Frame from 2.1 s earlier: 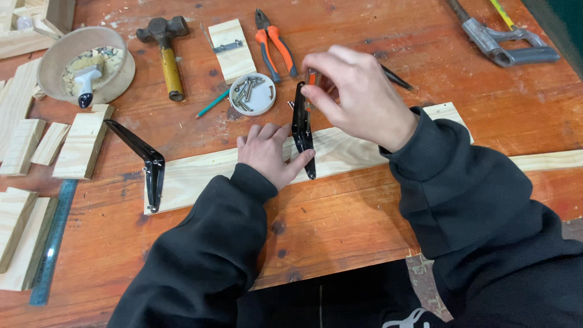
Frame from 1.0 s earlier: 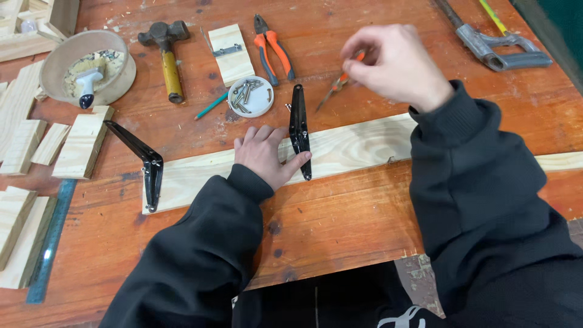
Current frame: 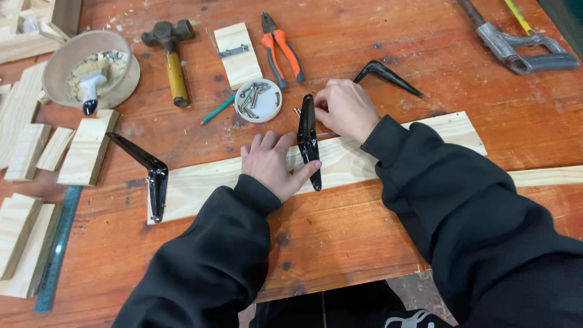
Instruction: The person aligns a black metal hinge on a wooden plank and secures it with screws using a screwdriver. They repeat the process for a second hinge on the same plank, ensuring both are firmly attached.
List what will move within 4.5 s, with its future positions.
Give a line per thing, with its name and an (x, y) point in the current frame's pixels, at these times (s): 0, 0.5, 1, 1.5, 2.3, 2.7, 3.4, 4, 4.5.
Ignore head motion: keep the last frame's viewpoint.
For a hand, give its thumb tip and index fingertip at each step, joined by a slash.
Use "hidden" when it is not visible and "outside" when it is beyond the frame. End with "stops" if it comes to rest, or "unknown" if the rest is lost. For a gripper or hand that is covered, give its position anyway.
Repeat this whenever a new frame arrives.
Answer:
orange-handled screwdriver: (326, 133) (326, 133) (326, 133) (326, 133) (326, 133) (326, 133) (345, 132) (347, 80) (363, 87)
small silver screw: hidden (319, 105) hidden hidden hidden (304, 149) stops
left hand: (318, 165)/(295, 137) (317, 165)/(294, 139) (315, 166)/(293, 142) (314, 165)/(293, 142) (312, 166)/(295, 139) (315, 162)/(294, 141) (301, 155)/(298, 153) stops
right hand: (314, 110)/(317, 109) (323, 102)/(326, 101) (312, 150)/(315, 153) (311, 147)/(319, 155) (307, 147)/(317, 153) (347, 142)/(359, 136) (356, 127)/(359, 130) (355, 73)/(365, 55) (363, 69)/(385, 33)

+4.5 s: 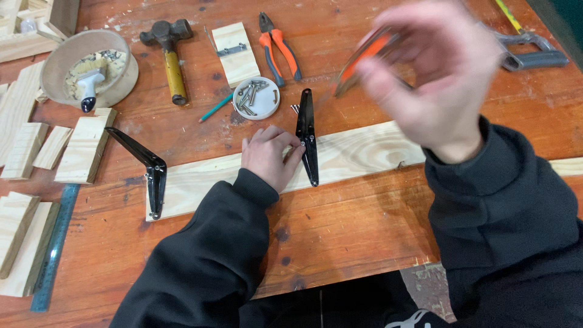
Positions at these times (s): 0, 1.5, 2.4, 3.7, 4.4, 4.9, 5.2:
orange-handled screwdriver: (359, 66) (300, 100) (304, 97) (314, 90) (318, 82) (332, 80) (373, 66)
left hand: (302, 148)/(298, 148) (302, 149)/(297, 148) (297, 156)/(292, 137) (302, 157)/(293, 132) (301, 158)/(293, 134) stops
right hand: (359, 58)/(380, 22) (298, 101)/(292, 82) (312, 99)/(296, 70) (304, 93)/(307, 81) (303, 99)/(297, 89) (311, 86)/(314, 79) (370, 56)/(373, 52)

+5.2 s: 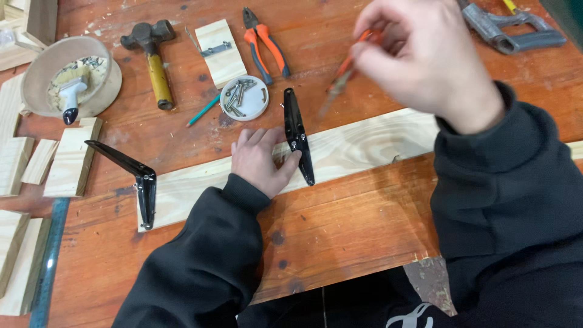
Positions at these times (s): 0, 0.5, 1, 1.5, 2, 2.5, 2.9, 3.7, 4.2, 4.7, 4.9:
orange-handled screwdriver: (346, 71) (338, 96) (343, 114) stops
left hand: (297, 155)/(286, 137) (303, 154)/(285, 133) (307, 157)/(285, 138) (308, 158)/(286, 138) (308, 157)/(287, 137) (306, 156)/(288, 133) (305, 158)/(285, 134) (300, 161)/(286, 134) (306, 176)/(288, 134) (303, 180)/(288, 135) (306, 182)/(289, 132)
right hand: (357, 50)/(360, 45) (345, 93)/(352, 86) (324, 100)/(332, 90) (301, 102)/(299, 93) (300, 102)/(300, 104) (343, 110)/(321, 107) (310, 174)/(309, 177) (314, 179)/(309, 182) (312, 181)/(305, 186) (309, 184)/(311, 182) (315, 183)/(314, 182)

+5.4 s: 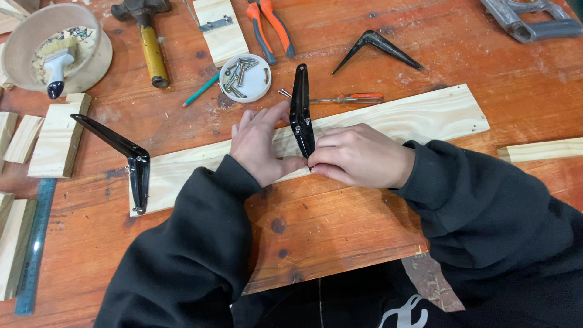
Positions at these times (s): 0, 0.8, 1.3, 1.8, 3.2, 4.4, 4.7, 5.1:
orange-handled screwdriver: (352, 98) (352, 98) (352, 98) (352, 98) (352, 98) (391, 72) (335, 130) (329, 139)
small silver screw: (310, 168) (316, 175) (322, 192) (322, 190) (311, 167) stops
left hand: (305, 167)/(292, 108) (290, 143)/(290, 112) (285, 131)/(290, 110) (290, 139)/(292, 114) (299, 161)/(290, 108) (314, 168)/(313, 162) stops
right hand: (311, 168)/(314, 167) (322, 173)/(318, 176) (326, 188)/(318, 194) (325, 186)/(329, 192) (312, 169)/(321, 165) (386, 68)/(428, 21) (330, 140)/(329, 100) (333, 141)/(322, 112)

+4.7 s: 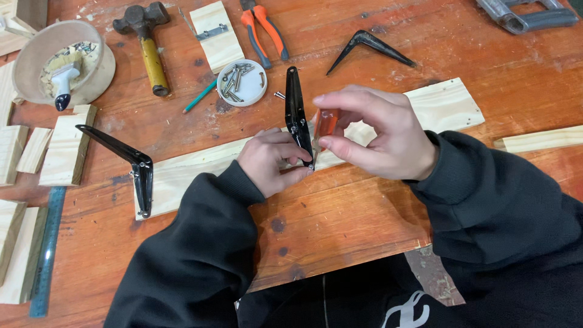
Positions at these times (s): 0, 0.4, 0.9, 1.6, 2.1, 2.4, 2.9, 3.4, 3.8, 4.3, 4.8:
orange-handled screwdriver: (324, 129) (318, 139) (316, 145) (310, 153) (321, 146) (308, 151) (314, 157) (308, 155) (317, 145) (311, 149) (320, 153)
left hand: (311, 168)/(310, 161) (312, 168)/(310, 162) (311, 167)/(309, 162) (305, 168)/(311, 160) (305, 167)/(311, 161) (302, 164)/(313, 160) (303, 164)/(293, 163) (304, 164)/(311, 160) stops
right hand: (321, 140)/(317, 101) (323, 140)/(311, 113) (314, 152)/(316, 121) (313, 159)/(310, 140) (306, 158)/(330, 125) (320, 155)/(303, 128) (299, 151)/(309, 130) (315, 155)/(306, 135) (313, 145)/(326, 123) (323, 147)/(310, 129) (313, 149)/(318, 128)

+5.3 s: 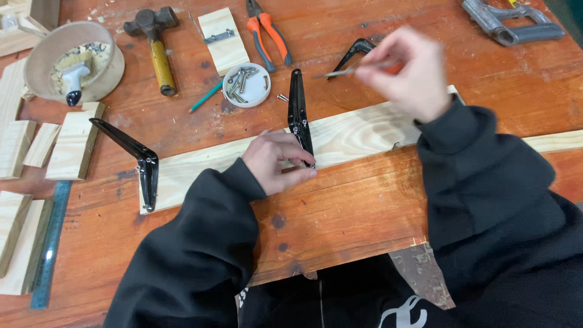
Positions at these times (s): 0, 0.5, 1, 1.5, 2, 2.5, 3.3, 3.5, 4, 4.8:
orange-handled screwdriver: (360, 69) (344, 100) (343, 105) (336, 110) (340, 108) (344, 107) stops
long wooden plank: (321, 142) (321, 142) (321, 142) (321, 142) (321, 142) (321, 142) (257, 167) (242, 169) (211, 179) (203, 175)
black metal bracket: (361, 46) (361, 46) (361, 46) (361, 46) (361, 46) (361, 46) (361, 46) (361, 46) (361, 46) (380, 47)
black metal bracket: (298, 118) (298, 118) (298, 118) (298, 118) (298, 118) (298, 118) (262, 133) (225, 139) (216, 137) (183, 149)
small silver screw: (312, 167) (312, 167) (312, 167) (312, 167) (312, 167) (312, 167) (273, 176) (236, 185) hidden hidden
left hand: (316, 172)/(312, 164) (313, 158)/(312, 163) (286, 127)/(276, 143) (290, 136)/(287, 131) (296, 139)/(296, 129) (297, 130)/(294, 130) (252, 189)/(240, 133) (214, 203)/(203, 144) (339, 159)/(334, 131) (312, 186)/(304, 136)
right hand: (356, 71)/(374, 61) (354, 101)/(347, 95) (354, 101)/(347, 98) (342, 106)/(342, 104) (312, 131)/(304, 124) (313, 129)/(307, 125) (344, 170)/(324, 131) (327, 177)/(309, 137) (339, 103)/(335, 80) (430, 10)/(427, 12)

